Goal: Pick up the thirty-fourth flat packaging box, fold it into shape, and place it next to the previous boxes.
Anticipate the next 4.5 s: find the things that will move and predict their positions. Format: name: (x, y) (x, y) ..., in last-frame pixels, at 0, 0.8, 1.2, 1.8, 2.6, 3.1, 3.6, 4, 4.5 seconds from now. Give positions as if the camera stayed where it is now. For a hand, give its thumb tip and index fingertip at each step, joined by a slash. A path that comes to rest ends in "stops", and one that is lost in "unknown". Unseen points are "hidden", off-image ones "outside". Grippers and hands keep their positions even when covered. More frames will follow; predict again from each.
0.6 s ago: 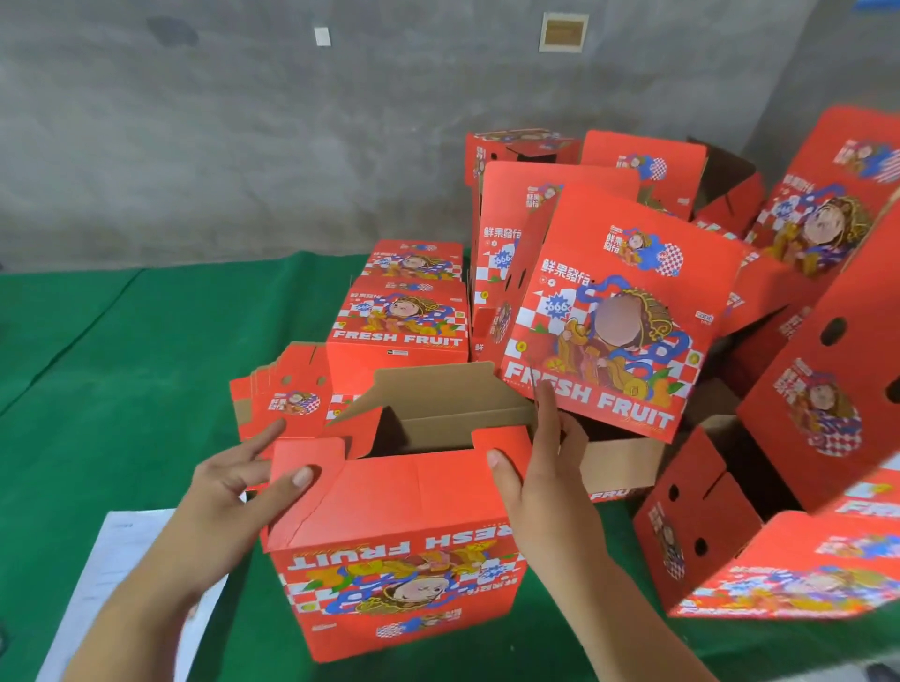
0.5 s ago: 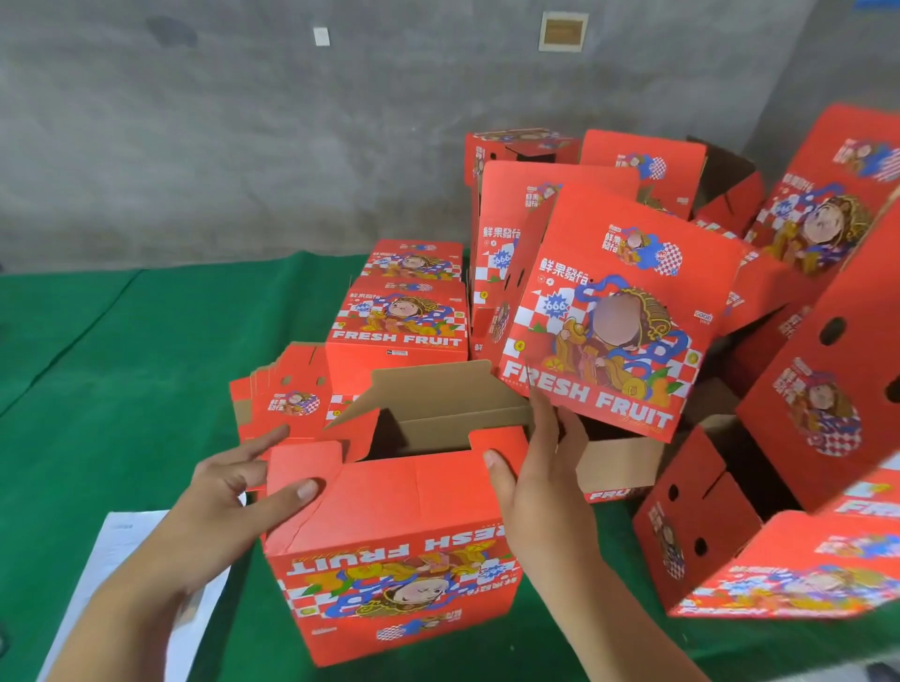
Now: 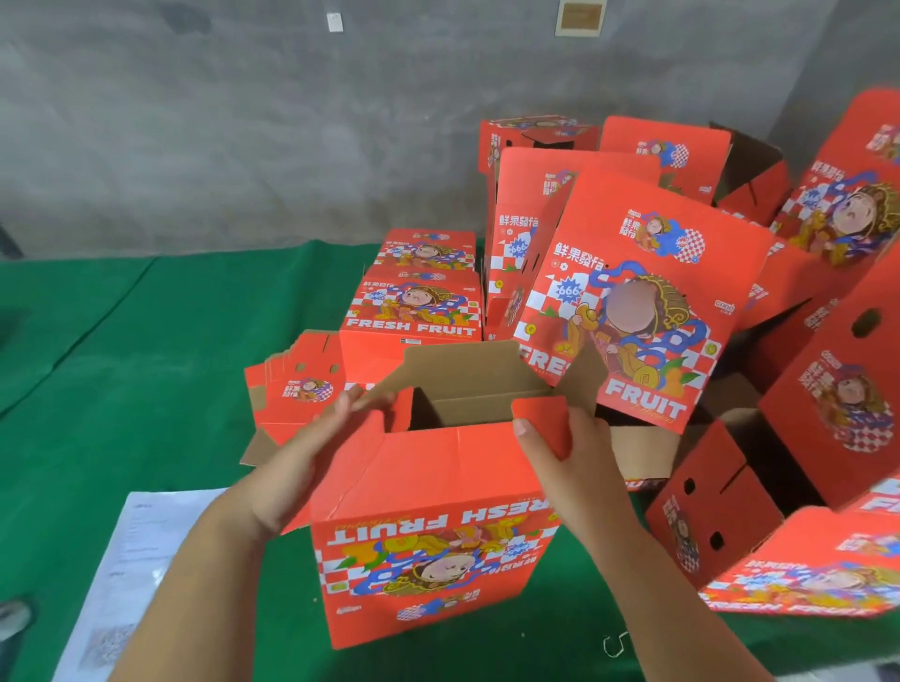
red fresh fruit cardboard box: (436, 503) (440, 510) (438, 502) (440, 508) (450, 515) (450, 520) (418, 493) (372, 458) (365, 366)
left hand: (354, 391)/(386, 397) (272, 369)/(371, 426) (318, 364)/(369, 428) (401, 437)/(385, 418) (418, 441)/(388, 388) (393, 407)/(367, 386) (317, 411)/(326, 415) (275, 449)/(332, 470) (234, 400)/(258, 412)
right hand: (519, 424)/(544, 427) (517, 440)/(546, 463) (515, 459)/(575, 407) (435, 471)/(464, 392) (480, 436)/(512, 367) (480, 420)/(520, 372) (530, 384)/(513, 401) (467, 455)/(465, 403) (449, 408)/(472, 372)

